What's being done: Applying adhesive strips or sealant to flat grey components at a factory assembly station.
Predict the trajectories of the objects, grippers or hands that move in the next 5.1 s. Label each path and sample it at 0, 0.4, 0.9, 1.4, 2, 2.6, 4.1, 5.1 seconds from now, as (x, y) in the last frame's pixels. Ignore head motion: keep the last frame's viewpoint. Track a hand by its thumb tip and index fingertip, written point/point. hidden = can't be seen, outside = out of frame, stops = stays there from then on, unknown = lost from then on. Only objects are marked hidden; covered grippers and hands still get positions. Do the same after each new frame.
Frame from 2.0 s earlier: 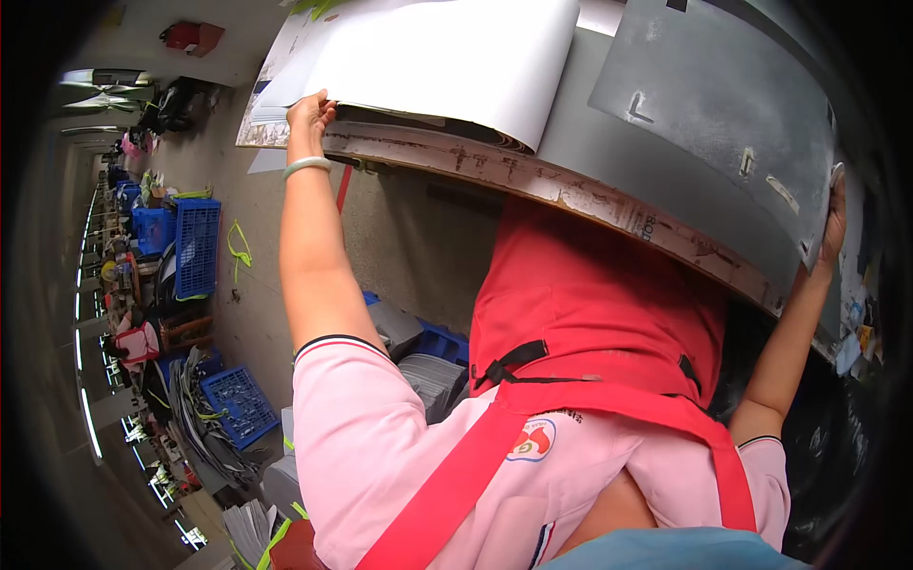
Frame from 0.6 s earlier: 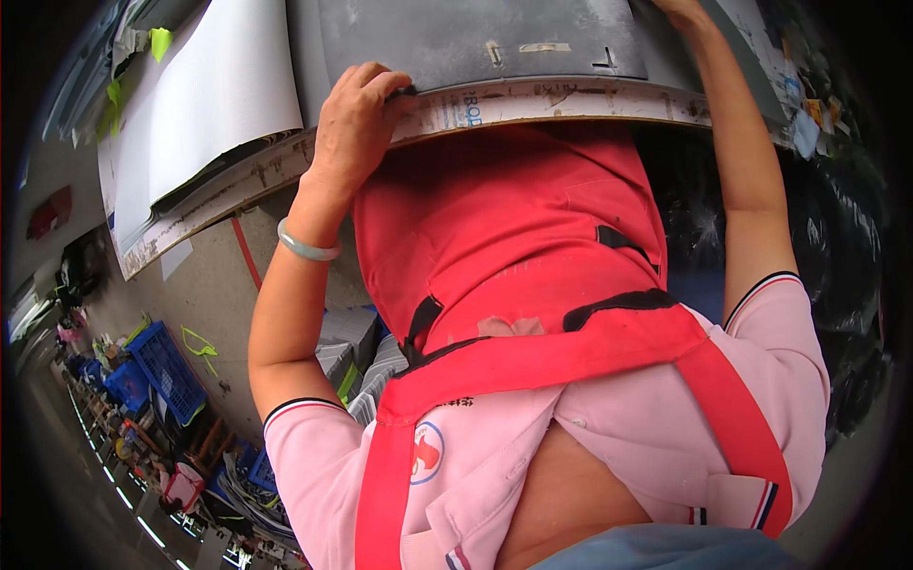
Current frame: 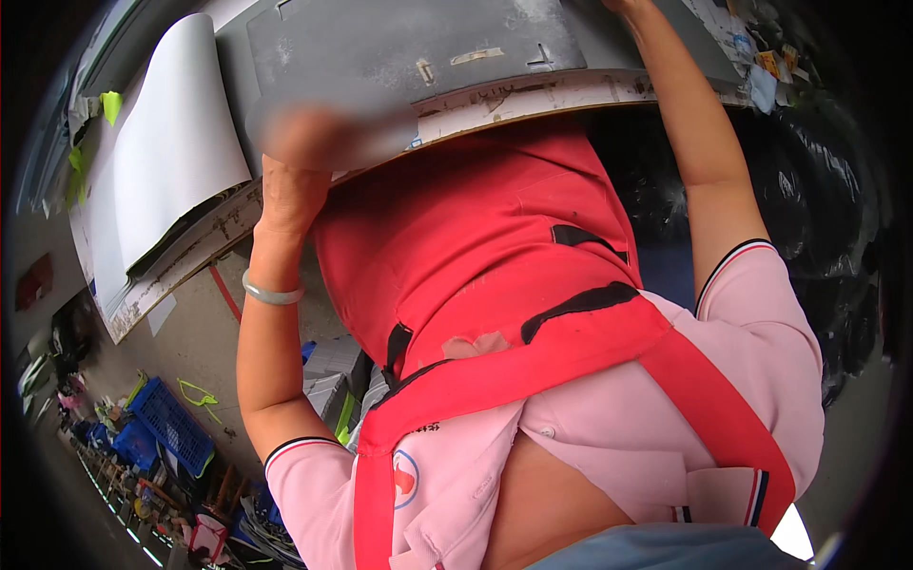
grey template board with slots: (407, 46) (410, 41) (474, 21) (404, 46) stops
round white marking chalk: hidden hidden outside (553, 38) (564, 47) outside outside outside
left hand: (342, 132)/(341, 117) (346, 130)/(345, 115) (446, 58)/(441, 48) (452, 31)/(455, 8) (457, 29)/(456, 11) (450, 37)/(459, 11) (462, 33)/(459, 6) (468, 31)/(465, 6)
right hand: outside outside outside (551, 38)/(554, 41) (554, 46)/(558, 39) outside outside outside

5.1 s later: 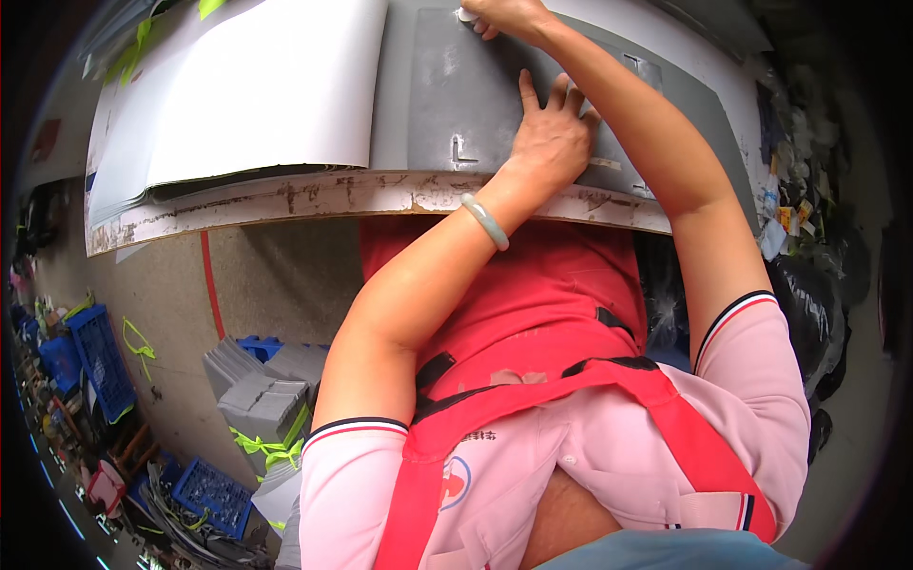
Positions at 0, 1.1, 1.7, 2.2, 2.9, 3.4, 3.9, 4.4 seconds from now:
grey template board with slots: (502, 103) (502, 103) (502, 103) (502, 103) (505, 65) (536, 36) (516, 56) (526, 74)
round white marking chalk: (466, 14) (463, 140) (649, 82) (654, 88) hidden hidden hidden hidden
left hand: (588, 128)/(594, 105) (595, 129)/(599, 98) (591, 124)/(595, 103) (564, 115)/(571, 93) (603, 160)/(627, 142) (557, 170)/(567, 149) (504, 165)/(522, 144) (501, 162)/(511, 149)
right hand: (473, 2)/(467, 5) (464, 142)/(465, 128) (642, 81)/(644, 83) (656, 90)/(652, 94) (651, 87)/(641, 86) (678, 81)/(653, 66) (673, 83)/(648, 72) (683, 89)/(661, 76)

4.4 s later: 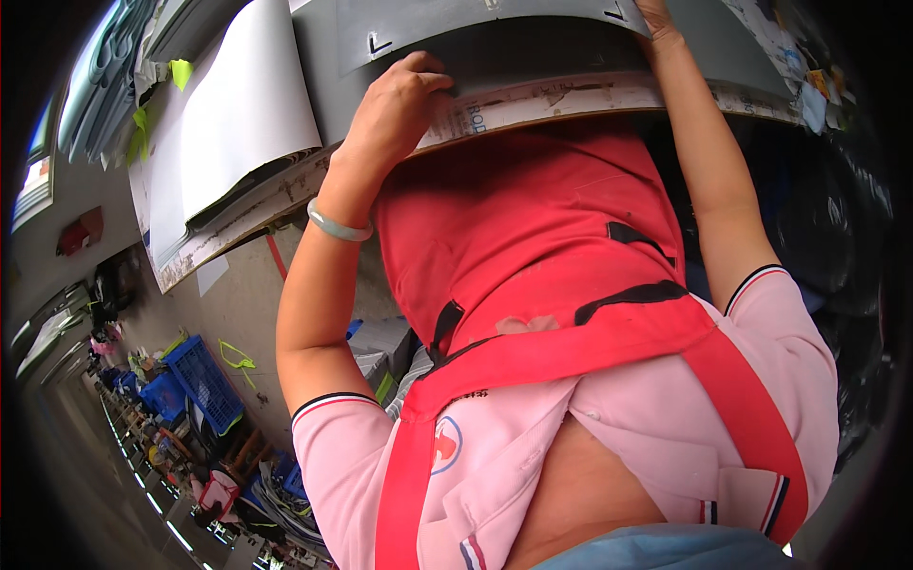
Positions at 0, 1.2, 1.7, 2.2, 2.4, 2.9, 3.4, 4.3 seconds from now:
grey template board with slots: (478, 10) (483, 19) outside (473, 26) outside (515, 5) (514, 17) (474, 47)
round white marking chalk: hidden hidden hidden outside (673, 0) outside outside hidden
long grey sheet with white backing: (542, 50) (542, 50) (623, 47) outside outside (233, 124) (245, 123) (236, 128)
left hand: (440, 96)/(447, 82) (426, 102)/(448, 76) (579, 59)/(606, 42) outside outside (164, 229)/(174, 235) (175, 212)/(161, 240) (400, 116)/(395, 103)

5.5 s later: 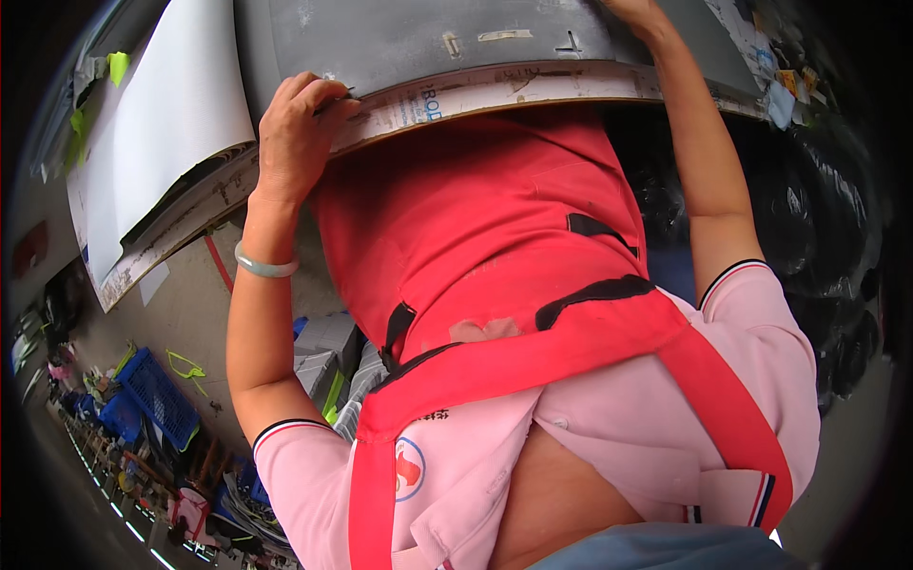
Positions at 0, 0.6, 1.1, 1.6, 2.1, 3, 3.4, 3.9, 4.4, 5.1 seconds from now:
grey template board with slots: (435, 31) (434, 26) (511, 8) (439, 19) stops
round white marking chalk: hidden hidden outside (568, 45) (583, 38) outside outside outside outside outside
left hand: (349, 103)/(339, 94) (361, 93)/(348, 85) (492, 13)/(483, 10) (485, 11)/outside (482, 8)/outside (478, 19)/outside (486, 17)/outside (484, 18)/outside (495, 19)/outside (504, 11)/outside
right hand: outside outside outside (567, 47)/(567, 41) (576, 34)/(576, 26) outside outside outside outside outside

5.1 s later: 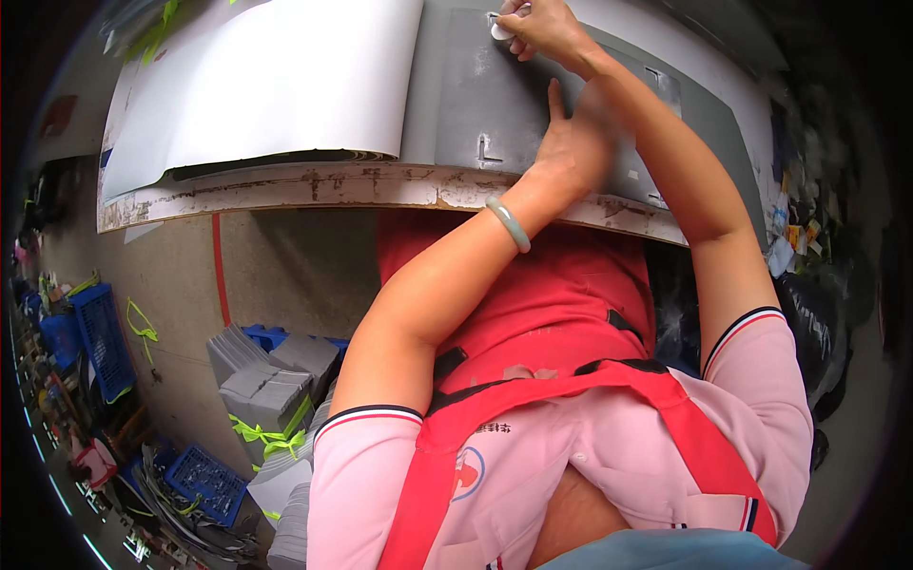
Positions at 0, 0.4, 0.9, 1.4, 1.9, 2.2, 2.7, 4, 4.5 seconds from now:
grey template board with slots: (531, 107) (531, 107) (531, 107) (531, 107) (531, 107) (531, 107) (532, 86) (575, 67) (634, 78)
round white marking chalk: (502, 28) (492, 137) (486, 138) (610, 81) (671, 98) (660, 95) (654, 100) (740, 133) (752, 153)
long grey sheet with white backing: (720, 135) (720, 135) (720, 135) (720, 135) (720, 135) (720, 135) (720, 135) (756, 143) (348, 30)
left hand: (613, 139)/(616, 116) (613, 145)/(619, 113) (610, 144)/(615, 110) (611, 130)/(613, 109) (604, 129)/(608, 110) (592, 127)/(599, 108) (613, 147)/(629, 130) (688, 155)/(705, 140) (159, 24)/(126, 36)
right hand: (493, 25)/(501, 29) (480, 121)/(489, 121) (489, 144)/(495, 124) (607, 87)/(606, 81) (667, 94)/(664, 93) (658, 92)/(657, 94) (664, 94)/(654, 86) (743, 135)/(726, 115) (748, 151)/(731, 132)

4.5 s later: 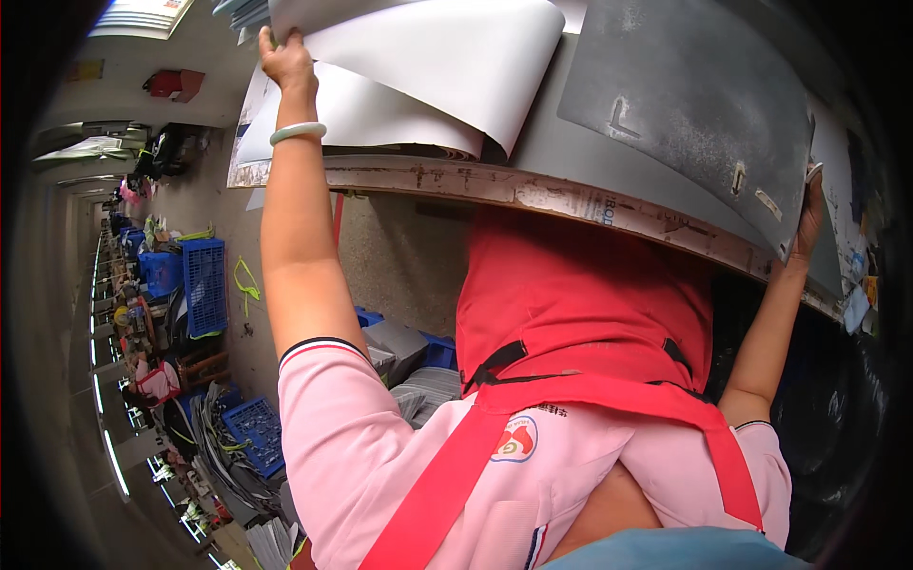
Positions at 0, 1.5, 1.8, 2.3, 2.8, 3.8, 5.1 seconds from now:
grey template board with slots: (699, 100) (627, 121) (615, 126) (625, 148) (622, 147) (663, 151) (663, 151)
round white marking chalk: (813, 171) (735, 129) (719, 116) hidden hidden (733, 135) (725, 212)
long grey sheet with white backing: (442, 57) (373, 102) (372, 94) stops
left hand: (277, 39)/(248, 43) (268, 133)/(248, 131) (539, 150)/(537, 131) (546, 176)/(547, 161) (544, 175)/(546, 164) (650, 156)/(640, 149) unknown
right hand: (809, 168)/(791, 149) (737, 129)/(726, 124) (719, 115)/(719, 122) (724, 128)/(726, 138) (722, 128)/(725, 140) (733, 140)/(734, 138) (722, 198)/(724, 191)

